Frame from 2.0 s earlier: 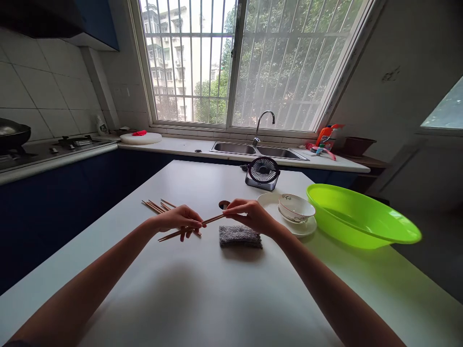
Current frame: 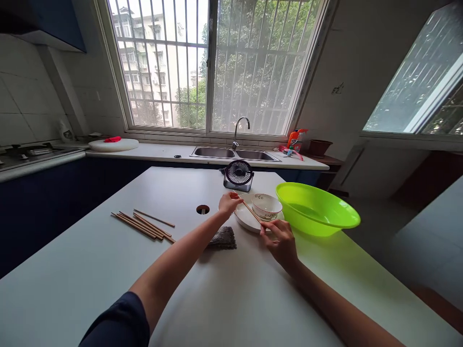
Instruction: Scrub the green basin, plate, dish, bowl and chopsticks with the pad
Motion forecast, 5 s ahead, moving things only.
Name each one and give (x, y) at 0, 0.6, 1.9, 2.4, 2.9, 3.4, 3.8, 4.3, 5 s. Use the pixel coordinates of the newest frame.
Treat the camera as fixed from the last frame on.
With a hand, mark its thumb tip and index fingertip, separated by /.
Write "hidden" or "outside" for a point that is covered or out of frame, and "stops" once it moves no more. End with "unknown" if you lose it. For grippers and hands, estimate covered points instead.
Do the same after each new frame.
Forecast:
left hand: (245, 200)/(239, 197) (247, 207)/(250, 205) (247, 216)/(251, 210) (247, 217)/(252, 210) (244, 211)/(247, 201) (186, 205)/(192, 205) (152, 222)/(153, 225) (140, 225)/(149, 222) (140, 224)/(146, 228)
right hand: (263, 226)/(259, 224) (262, 225)/(259, 223) (256, 229)/(254, 226) (257, 228)/(255, 227) (253, 230)/(254, 227) (236, 231)/(231, 226) (184, 232)/(180, 234) (150, 235)/(151, 229) (159, 227)/(159, 230)

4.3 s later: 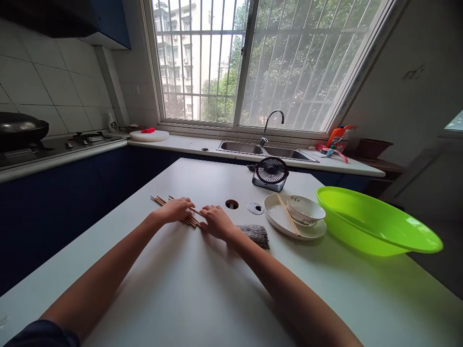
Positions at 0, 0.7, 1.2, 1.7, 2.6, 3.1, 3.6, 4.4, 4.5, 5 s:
pair of wooden chopsticks: (190, 209) (190, 210) (190, 210) (190, 210) (193, 205) (199, 207) (211, 207) (234, 211) (240, 212) (268, 215)
left hand: (189, 212)/(195, 210) (189, 211)/(193, 216) (189, 210)/(192, 214) (188, 210)/(192, 215) (188, 206)/(195, 209) (192, 206)/(197, 209) (204, 208)/(210, 207) (234, 208)/(239, 211) (240, 208)/(246, 211) (267, 208)/(274, 212)
right hand: (201, 223)/(200, 217) (207, 217)/(206, 220) (209, 218)/(207, 221) (211, 218)/(208, 221) (211, 214)/(210, 212) (215, 210)/(211, 209) (228, 210)/(222, 212) (261, 223)/(258, 226) (267, 225)/(264, 228) (296, 232)/(290, 232)

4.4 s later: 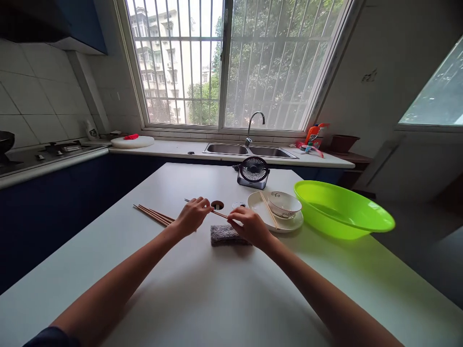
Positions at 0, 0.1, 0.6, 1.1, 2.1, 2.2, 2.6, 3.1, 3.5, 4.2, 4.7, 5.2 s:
pair of wooden chopsticks: (214, 211) (220, 212) (248, 212) (265, 212) (269, 208) stops
left hand: (207, 208)/(212, 210) (212, 208)/(219, 210) (239, 206)/(246, 209) (260, 205)/(265, 208) unknown
right hand: (230, 220)/(227, 223) (235, 221)/(232, 224) (259, 224)/(255, 225) (274, 223)/(269, 225) (275, 224)/(271, 225) (275, 224)/(272, 225) (276, 226)/(271, 225) (279, 229)/(271, 225) (281, 228)/(273, 226) (284, 229)/(274, 226) (284, 229)/(276, 227) (287, 226)/(280, 222)

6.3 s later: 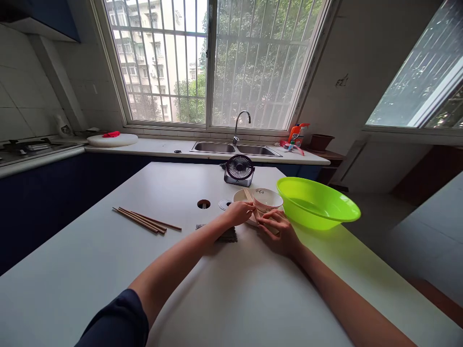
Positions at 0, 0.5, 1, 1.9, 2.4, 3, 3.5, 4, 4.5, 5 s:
pair of wooden chopsticks: (148, 220) (148, 220) (148, 220) (148, 220) (148, 220) (141, 221) (141, 220) (145, 219) (147, 217) (158, 216)
left hand: (251, 212)/(258, 213) (249, 211)/(258, 212) (247, 209)/(255, 207) (155, 213)/(158, 215) (138, 220)/(144, 218) (138, 222)/(144, 222) (136, 222)/(143, 224) (138, 221)/(142, 227) (138, 219)/(141, 224) (143, 218)/(149, 221)
right hand: (260, 224)/(255, 220) (261, 223)/(255, 221) (262, 223)/(256, 219) (198, 235)/(190, 233) (172, 233)/(169, 235) (157, 226)/(155, 232) (147, 229)/(151, 232) (154, 226)/(157, 227) (160, 223)/(159, 225) (169, 222)/(168, 225)

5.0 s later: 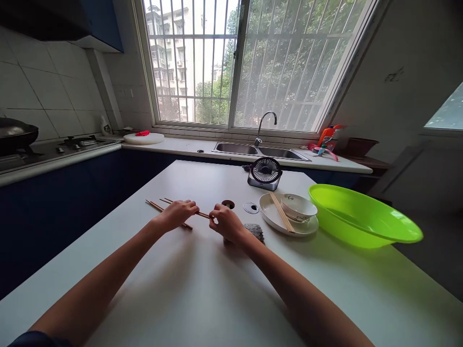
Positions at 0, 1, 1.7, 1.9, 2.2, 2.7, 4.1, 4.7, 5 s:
pair of wooden chopsticks: (192, 211) (233, 206) (273, 209) (279, 210) (285, 212) (287, 211) stops
left hand: (188, 212)/(193, 215) (236, 208)/(240, 212) (277, 210)/(277, 215) (284, 213)/(285, 216) (287, 215)/(289, 218) (286, 214)/(293, 217) (291, 217)/(295, 218) stops
right hand: (213, 219)/(210, 221) (261, 225)/(255, 224) (297, 230)/(291, 226) (302, 230)/(297, 228) (303, 231)/(300, 231) (304, 230)/(301, 232) (311, 232)/(302, 230) stops

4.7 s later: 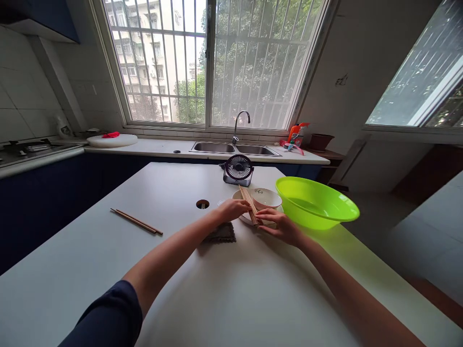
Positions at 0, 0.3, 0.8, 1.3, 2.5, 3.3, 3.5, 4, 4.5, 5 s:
pair of wooden chopsticks: (248, 205) (248, 205) (248, 206) (248, 205) (236, 206) stops
left hand: (245, 210)/(251, 212) (244, 210)/(252, 212) (241, 209)/(253, 212) (241, 209)/(253, 210) (148, 213)/(152, 213) (130, 230)/(134, 229) (127, 228)/(135, 230) (134, 227)/(137, 229) (137, 228)/(140, 229) (138, 228)/(138, 229)
right hand: (259, 225)/(253, 220) (259, 224)/(253, 222) (259, 224)/(253, 222) (261, 221)/(255, 219) (181, 233)/(178, 233) (145, 232)/(146, 237) (144, 230)/(146, 235) (138, 234)/(142, 234) (144, 231)/(146, 231) (147, 229)/(147, 229)

